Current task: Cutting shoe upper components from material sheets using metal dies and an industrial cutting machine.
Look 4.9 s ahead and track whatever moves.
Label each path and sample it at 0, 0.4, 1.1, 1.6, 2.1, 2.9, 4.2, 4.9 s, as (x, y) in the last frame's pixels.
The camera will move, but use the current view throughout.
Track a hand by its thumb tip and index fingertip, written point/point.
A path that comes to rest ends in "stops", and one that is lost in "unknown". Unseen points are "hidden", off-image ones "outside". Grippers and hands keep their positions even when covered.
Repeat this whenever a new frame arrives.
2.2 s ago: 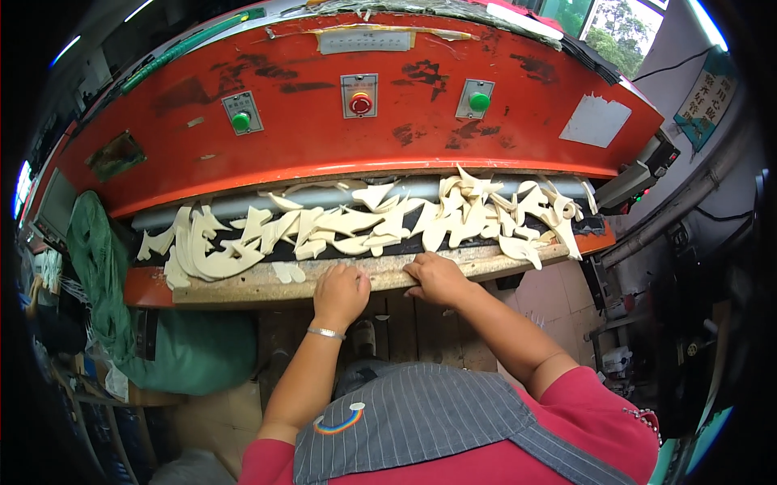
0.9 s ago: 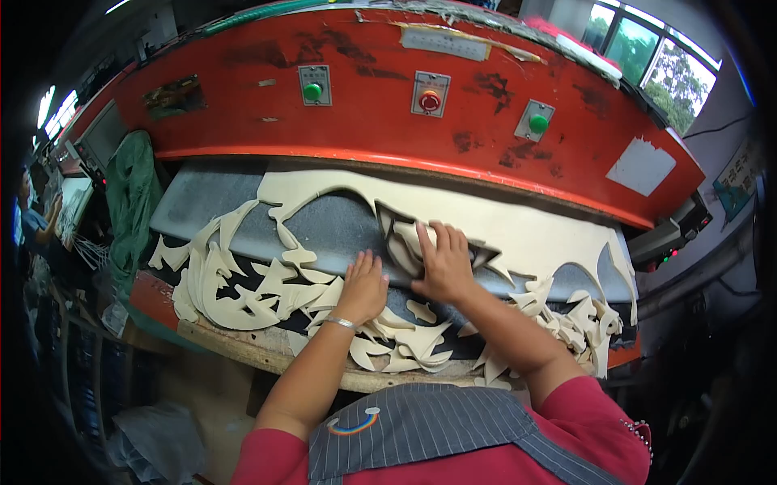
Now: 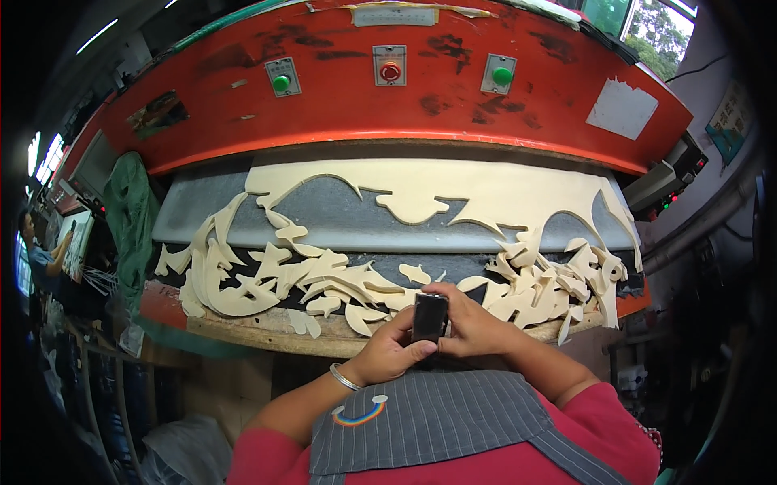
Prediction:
black metal cutting die: (430, 320) (382, 325) (458, 209) (446, 183) (459, 184) (461, 181) hidden (467, 194)
sliding cutting table with wooden edge: (395, 251) (395, 251) (395, 251) (395, 251) (395, 251) (395, 251) (456, 261) (458, 248)
left hand: (431, 349)/(438, 317) (361, 314)/(395, 317) (189, 263)/(176, 265) (186, 254)/(173, 252) (400, 212)/(395, 205) (395, 205)/(392, 202) (463, 358)/(461, 331) (458, 351)/(454, 333)
right hand: (430, 351)/(425, 291) (376, 342)/(390, 292) (494, 179)/(484, 182) (481, 190)/(496, 183) (499, 213)/(505, 189) (501, 213)/(503, 187) (476, 357)/(474, 326) (484, 348)/(474, 330)

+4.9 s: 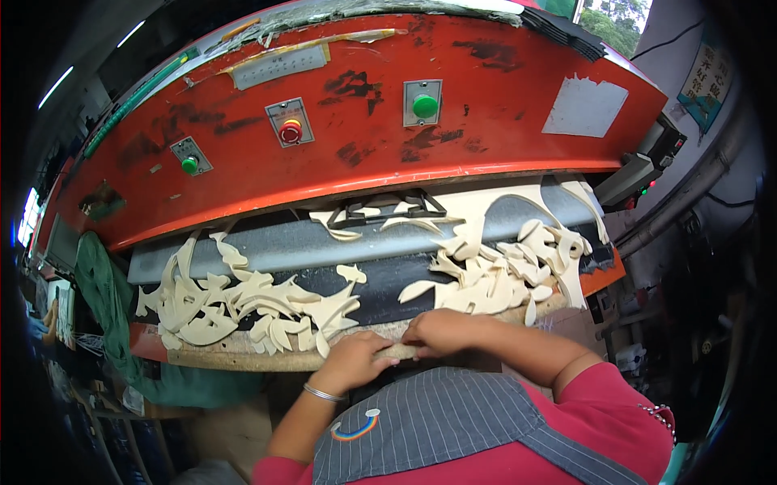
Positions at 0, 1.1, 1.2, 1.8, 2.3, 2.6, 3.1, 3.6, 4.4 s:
black metal cutting die: (386, 210) (423, 277) (421, 277) (399, 269) (335, 299) (339, 323) (339, 332) (402, 317) (382, 292)
left hand: (391, 357)/(387, 339) (424, 229)/(421, 250) (430, 228)/(429, 247) (376, 280)/(383, 247) (321, 319)/(317, 287) (340, 348)/(346, 333) (337, 351)/(337, 350) (195, 305)/(187, 307) (383, 348)/(380, 318)
right hand: (418, 352)/(408, 335) (437, 311)/(424, 303) (431, 304)/(422, 293) (433, 242)/(438, 221) (350, 341)/(346, 283) (352, 355)/(355, 293) (344, 361)/(344, 326) (441, 321)/(405, 298) (392, 324)/(372, 295)

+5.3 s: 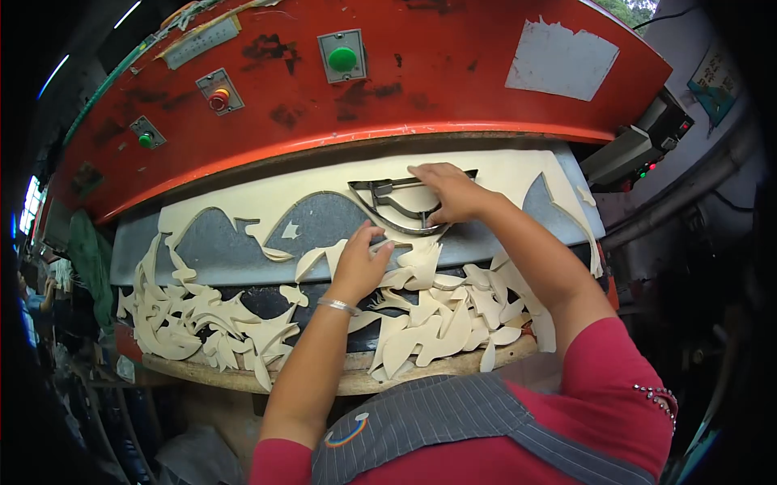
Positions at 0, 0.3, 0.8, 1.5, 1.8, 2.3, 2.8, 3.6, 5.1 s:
black metal cutting die: (410, 200) (420, 201) (412, 200) hidden hidden hidden (407, 188) (556, 201) (365, 234)
sliding cutting table with wooden edge: (358, 273) (358, 273) (358, 273) (358, 273) (358, 273) (338, 284) (346, 275) (350, 280) (350, 280)
left hand: (385, 250)/(375, 239) (394, 249)/(389, 237) (393, 251)/(390, 240) (114, 191)/(105, 206) (169, 213)/(152, 207) (356, 377)/(350, 373) (345, 342)/(341, 340) (356, 204)/(347, 184) (137, 302)/(131, 307)
right hand: (434, 227)/(417, 176) (449, 231)/(458, 193) (448, 233)/(460, 214) (345, 157)/(376, 121) (347, 272)/(364, 244) (373, 383)/(371, 371) (386, 303)/(382, 265) (525, 254)/(575, 174) (405, 193)/(402, 203)

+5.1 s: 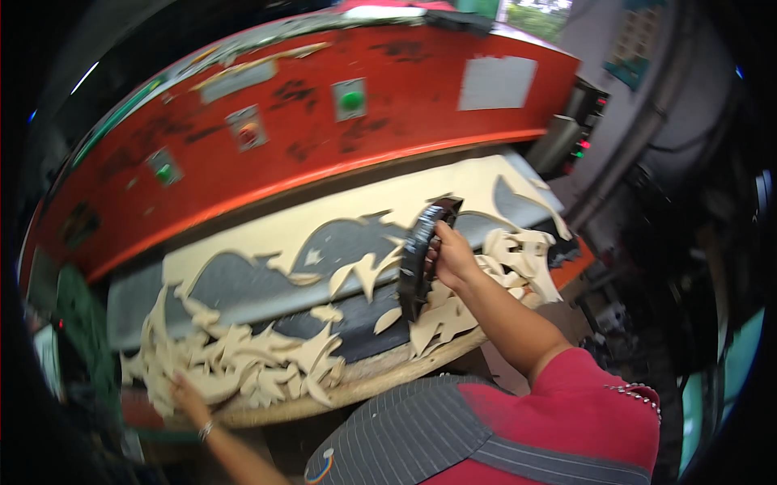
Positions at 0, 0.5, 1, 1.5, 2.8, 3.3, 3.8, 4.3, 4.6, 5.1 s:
black metal cutting die: (425, 255) (460, 185) (470, 186) (472, 188) hidden hidden hidden (467, 190) (457, 192) (546, 192)
sliding cutting table with wooden edge: (352, 297) (352, 297) (352, 297) (352, 297) (352, 297) (385, 303) (397, 303) (437, 260) stops
left hand: (183, 357)/(173, 364) (347, 251)/(339, 241) (421, 219)/(416, 214) (424, 221)/(420, 219) (170, 247)/(145, 248) (422, 360)/(415, 356) (436, 349)/(428, 354) (421, 210)/(415, 207) (411, 201)/(408, 189) (413, 205)/(409, 193)
right hand: (447, 220)/(443, 227) (469, 184)/(466, 185) (509, 202)/(504, 183) (514, 200)/(504, 186) (423, 160)/(437, 139) (469, 363)/(464, 344) (468, 346)/(467, 341) (479, 207)/(452, 176) (474, 208)/(445, 180) (542, 204)/(541, 182)

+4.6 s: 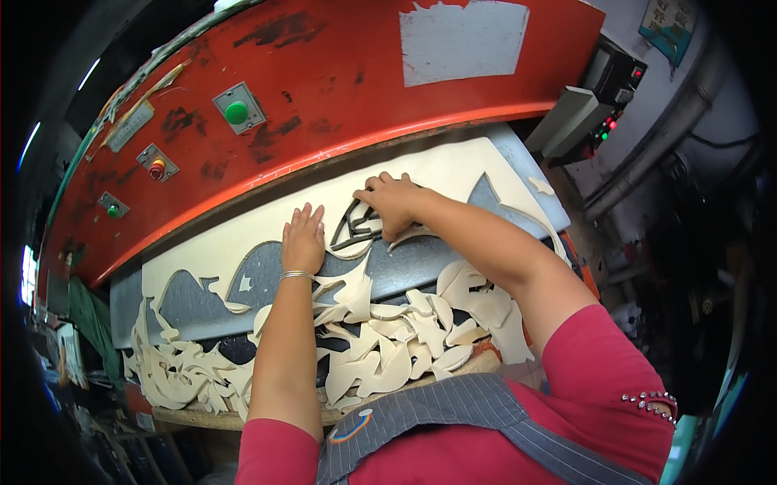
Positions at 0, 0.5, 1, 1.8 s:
black metal cutting die: (370, 218) (456, 272) (499, 299) (231, 449)
left hand: (320, 227)/(320, 209) (322, 233)/(320, 215) (454, 280)/(496, 287) outside/(250, 460)
right hand: (395, 238)/(361, 197) (468, 266)/(446, 258) (501, 345)/(473, 378) (275, 476)/(238, 429)

